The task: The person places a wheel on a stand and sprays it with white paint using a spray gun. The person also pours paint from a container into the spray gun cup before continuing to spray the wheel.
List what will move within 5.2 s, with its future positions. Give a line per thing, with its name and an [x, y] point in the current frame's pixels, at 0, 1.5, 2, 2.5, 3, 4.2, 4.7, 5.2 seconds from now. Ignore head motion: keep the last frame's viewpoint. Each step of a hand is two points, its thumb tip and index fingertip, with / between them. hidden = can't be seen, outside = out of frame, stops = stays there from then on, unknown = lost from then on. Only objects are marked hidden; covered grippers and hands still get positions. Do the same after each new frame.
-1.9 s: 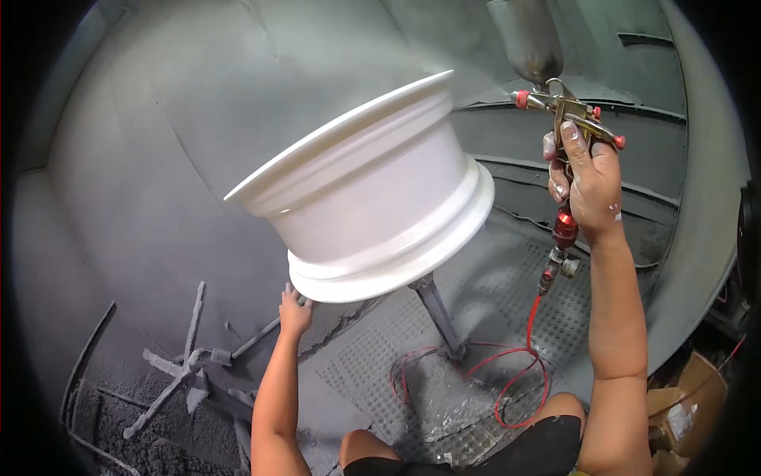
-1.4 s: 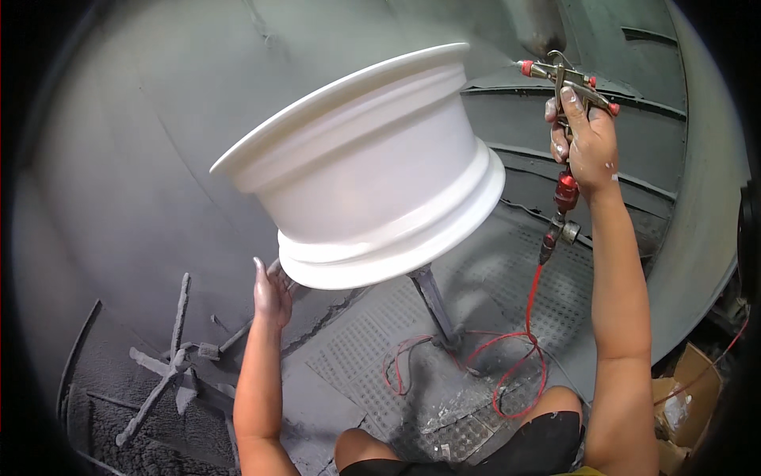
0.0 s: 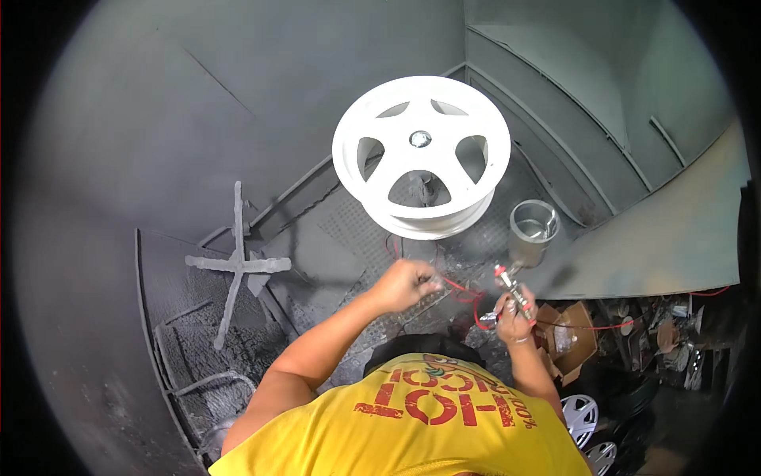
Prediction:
spray gun with metal cup: [515, 286] [465, 323] [484, 310] [482, 284] [504, 170] [528, 162] [557, 159] [543, 148]
left hand: [439, 293]/[438, 280] [469, 322]/[457, 281] [467, 292]/[471, 301] [461, 262]/[477, 280] [412, 264]/[416, 266] [416, 251]/[423, 252] [418, 245]/[422, 247] [402, 240]/[406, 243]
right hand: [508, 302]/[515, 281] [460, 338]/[459, 327] [486, 327]/[480, 304] [480, 305]/[482, 281] [493, 198]/[497, 170] [523, 178]/[524, 168] [550, 177]/[554, 179] [539, 165]/[543, 156]

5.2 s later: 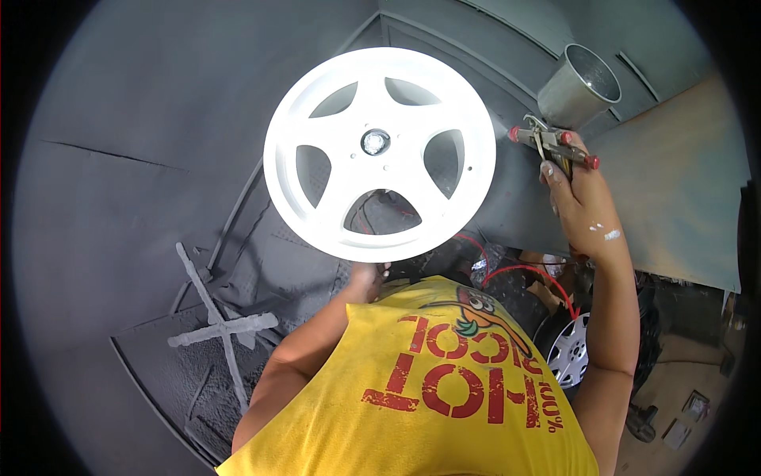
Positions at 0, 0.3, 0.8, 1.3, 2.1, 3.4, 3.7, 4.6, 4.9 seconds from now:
spray gun with metal cup: [549, 140] [534, 154] [541, 142] [526, 138] [510, 142] [514, 163] [520, 162] [528, 201] [503, 260]
left hand: [378, 246]/[383, 247] [346, 242]/[348, 239] [357, 253]/[363, 250] [327, 237]/[336, 235] [353, 247]/[361, 246] [316, 229]/[324, 223] [299, 221]/[308, 213] [331, 236]/[336, 230] [343, 243]/[347, 238]
right hand: [550, 167]/[549, 150] [534, 182]/[529, 161] [539, 163]/[541, 144] [525, 162]/[523, 142] [510, 168]/[509, 140] [512, 191]/[512, 168] [518, 185]/[520, 162] [531, 226]/[521, 199] [509, 283]/[496, 254]

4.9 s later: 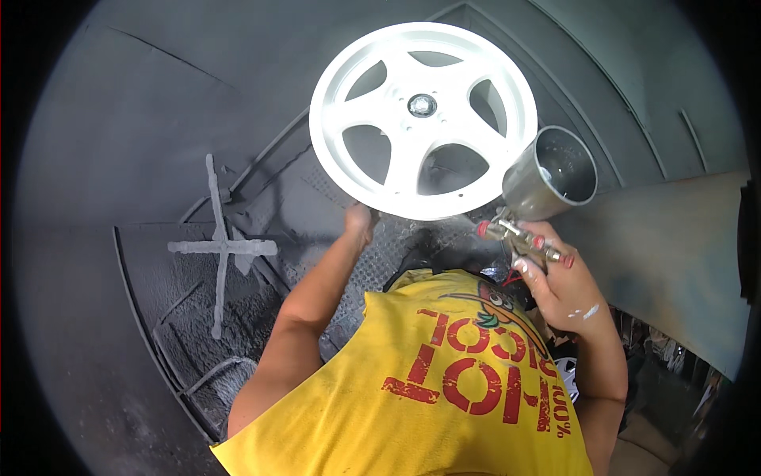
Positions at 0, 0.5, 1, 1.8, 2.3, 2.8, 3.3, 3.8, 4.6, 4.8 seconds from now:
spray gun with metal cup: [523, 237] [544, 209] [515, 238] [524, 231] [581, 163] [458, 185] [445, 58] [585, 146] [552, 265] [542, 253]
left hand: [369, 196]/[374, 193] [395, 216]/[401, 213] [393, 208]/[396, 206] [378, 199]/[385, 196] [419, 227]/[422, 227] [421, 220]/[426, 219] [418, 220]/[422, 216] [447, 231]/[452, 234] [549, 280]/[557, 265] [539, 291]/[551, 268]
right hand: [522, 262]/[518, 229] [539, 233]/[544, 202] [515, 264]/[515, 231] [529, 256]/[525, 223] [576, 194]/[575, 166] [464, 209]/[455, 183] [448, 81]/[448, 67] [576, 165]/[578, 142] [536, 287]/[542, 259] [535, 274]/[536, 242]

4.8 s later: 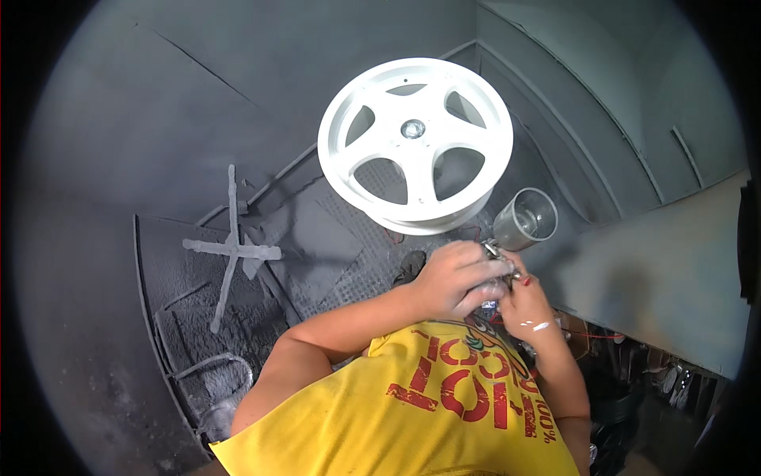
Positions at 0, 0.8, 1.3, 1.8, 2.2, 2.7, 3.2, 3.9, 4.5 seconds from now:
white five-spoke wheel: [414, 140] [439, 157] [434, 153] [425, 149] [425, 149] [420, 146] [420, 148] [410, 140] [413, 144]
spray gun with metal cup: [502, 258] [427, 56] [421, 61] [432, 55] [447, 65] [414, 55] [442, 65] [447, 55] [405, 57]
left hand: [497, 293]/[505, 269] [353, 191]/[359, 191] [354, 188]/[361, 182] [371, 219]/[376, 216] [363, 203]/[370, 202] [363, 208]/[372, 209] [356, 197]/[363, 195] [374, 229]/[381, 229] [360, 204]/[364, 199]
right hand: [499, 282]/[500, 251] [424, 71]/[437, 80] [417, 80]/[431, 93] [428, 70]/[439, 60] [444, 78]/[451, 71] [412, 70]/[420, 65] [441, 79]/[445, 66] [446, 69]/[452, 57] [402, 73]/[415, 73]

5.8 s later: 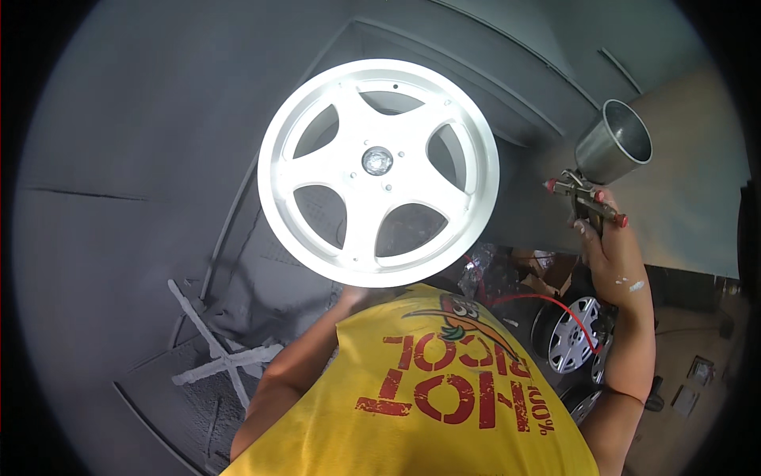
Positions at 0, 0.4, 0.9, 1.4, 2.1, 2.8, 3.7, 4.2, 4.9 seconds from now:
white five-spoke wheel: [378, 170] [380, 165] [394, 166] [392, 172] [427, 175] [399, 182] [381, 166] hidden hidden
spray gun with metal cup: [584, 198] [569, 154] [581, 140] [612, 151] [601, 225] [520, 267] [583, 171] [597, 164] [589, 176]
left hand: [374, 268]/[378, 269] [322, 259]/[324, 255] [290, 189]/[295, 182] [293, 193]/[297, 186] [432, 289]/[432, 283] [412, 269]/[414, 265] [375, 262]/[382, 268] unknown
right hand: [587, 224]/[583, 195] [572, 183]/[573, 149] [584, 166]/[581, 137] [611, 179]/[610, 154] [608, 246]/[599, 223] [530, 289]/[513, 263] [574, 199]/[572, 175] [587, 187]/[586, 178] [580, 194]/[582, 183]

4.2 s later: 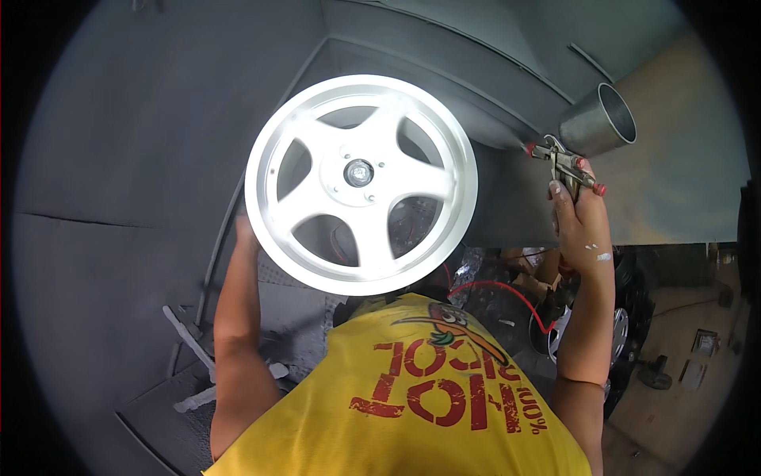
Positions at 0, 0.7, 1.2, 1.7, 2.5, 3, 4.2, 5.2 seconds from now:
white five-spoke wheel: hidden hidden hidden [431, 145] [431, 145] [431, 145] [450, 119] [401, 138]
spray gun with metal cup: [566, 163] [559, 175] [555, 186] [535, 199] [533, 211] [533, 216] [547, 213] [530, 92]
right hand: [557, 187]/[556, 178] [551, 196]/[553, 184] [548, 199]/[551, 187] [533, 212]/[529, 200] [537, 226]/[529, 211] [539, 232]/[532, 215] [551, 229]/[540, 209] [540, 116]/[526, 95]

